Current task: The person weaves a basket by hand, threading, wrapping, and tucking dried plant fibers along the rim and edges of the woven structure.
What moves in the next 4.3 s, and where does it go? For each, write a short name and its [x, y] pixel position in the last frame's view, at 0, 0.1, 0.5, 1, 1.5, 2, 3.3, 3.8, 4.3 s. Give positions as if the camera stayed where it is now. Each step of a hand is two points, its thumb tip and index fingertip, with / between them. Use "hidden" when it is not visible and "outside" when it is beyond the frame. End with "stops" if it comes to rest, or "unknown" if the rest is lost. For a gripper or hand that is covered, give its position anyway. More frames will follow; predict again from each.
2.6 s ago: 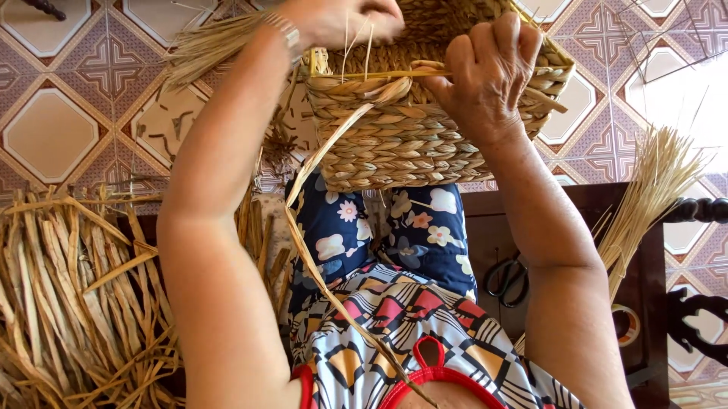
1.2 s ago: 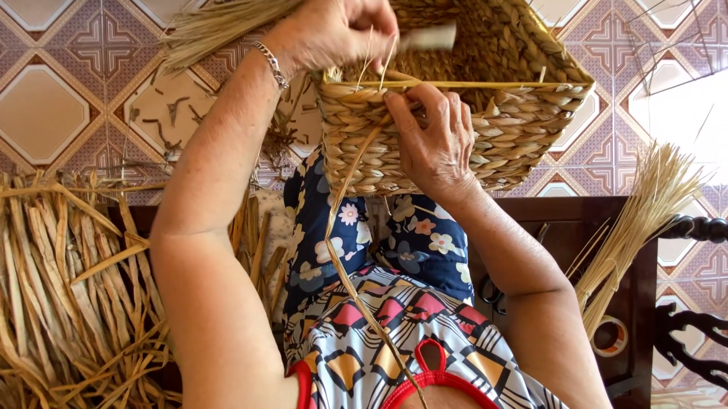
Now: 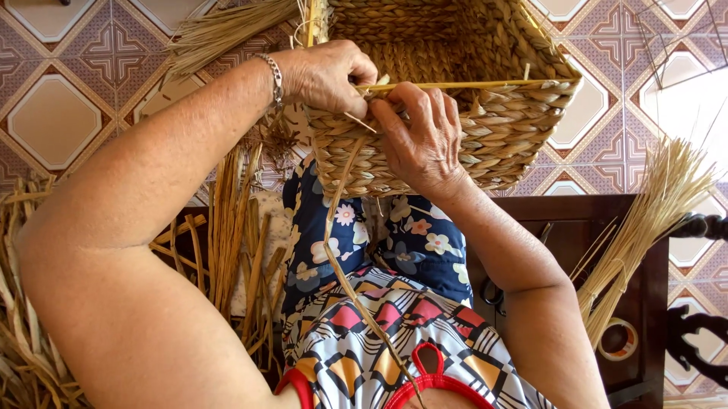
woven rectangular basket: [438, 93] [438, 94] [447, 90] [447, 84] [439, 86] [431, 89] [423, 88] [428, 91] [430, 90]
long dried fiber strand: [336, 264] [336, 264] [336, 264] [336, 264] [336, 264] [336, 264] [356, 147] [385, 185] [387, 181]
short wide dried fiber strip: [375, 84] [384, 82] [393, 100] [430, 52] [464, 109] [378, 106] [428, 114] [397, 110] [393, 110]
left hand: [362, 121]/[350, 104] [364, 114]/[356, 100] [367, 88]/[364, 85] [399, 44]/[394, 53] [444, 91]/[443, 95] [350, 128]/[350, 123] [351, 159]/[353, 157] [373, 93]/[371, 67] [393, 127]/[390, 106]
right hand: [387, 122]/[376, 97] [391, 123]/[378, 98] [415, 111]/[416, 71] [408, 108]/[414, 71] [418, 96]/[421, 83] [388, 101]/[397, 77] [408, 60]/[408, 64] [402, 81]/[395, 64] [390, 70]/[386, 63]

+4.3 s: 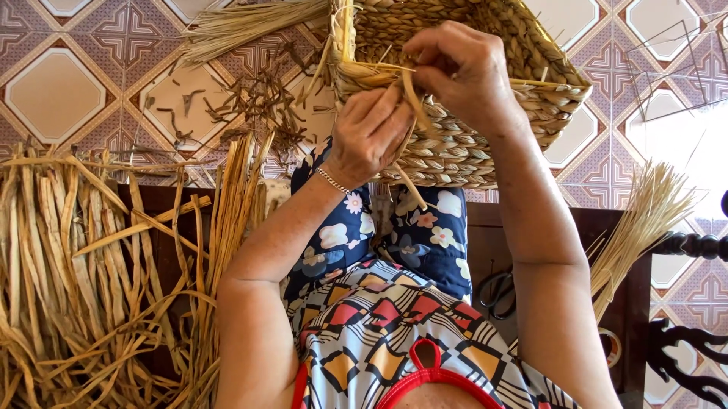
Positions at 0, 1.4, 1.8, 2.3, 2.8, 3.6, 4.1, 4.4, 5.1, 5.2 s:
woven rectangular basket: [455, 86] [446, 82] [445, 84] [451, 83] [459, 86] [476, 102] stops
short wide dried fiber strip: [415, 102] [383, 128] [357, 68] [348, 59] [372, 70] [394, 111] [358, 114] [358, 114] hidden hidden
slender dried fiber strand: hidden hidden hidden hidden [382, 134] [411, 153] [402, 151] [281, 196] [388, 93] [397, 90]
left hand: [413, 120]/[415, 97] [396, 129]/[396, 113] [379, 78]/[377, 40] [389, 107]/[393, 99] [379, 60]/[358, 44] [385, 115]/[377, 112] [400, 172]/[389, 154] [361, 168]/[358, 162] [380, 123]/[387, 116] [393, 130]/[397, 118]
right hand: [416, 62]/[413, 54] [414, 45]/[425, 25] [398, 78]/[395, 56] [402, 63]/[400, 61] [399, 74]/[410, 80] [423, 83]/[439, 83] [414, 105]/[400, 92] [421, 120]/[401, 97] [395, 127]/[402, 101] [397, 128]/[403, 102]

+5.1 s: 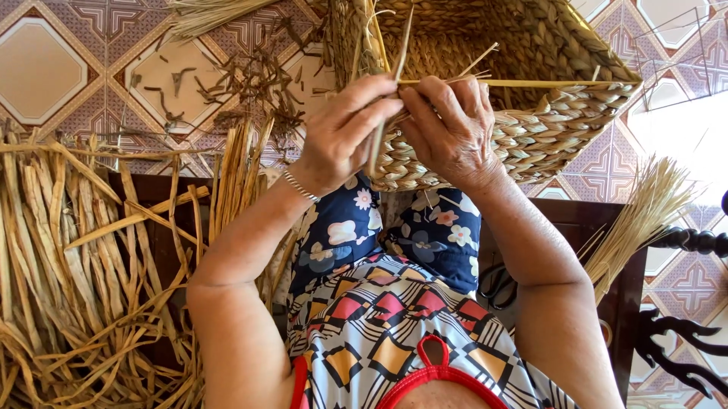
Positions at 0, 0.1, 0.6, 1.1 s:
woven rectangular basket: [478, 89] [480, 90] [485, 96] [491, 98]
slender dried fiber strand: [395, 80] [404, 76] [409, 80] [394, 128]
left hand: [384, 111]/[393, 103] [397, 119]/[403, 106] [394, 131]/[397, 120] [405, 71]/[413, 79]

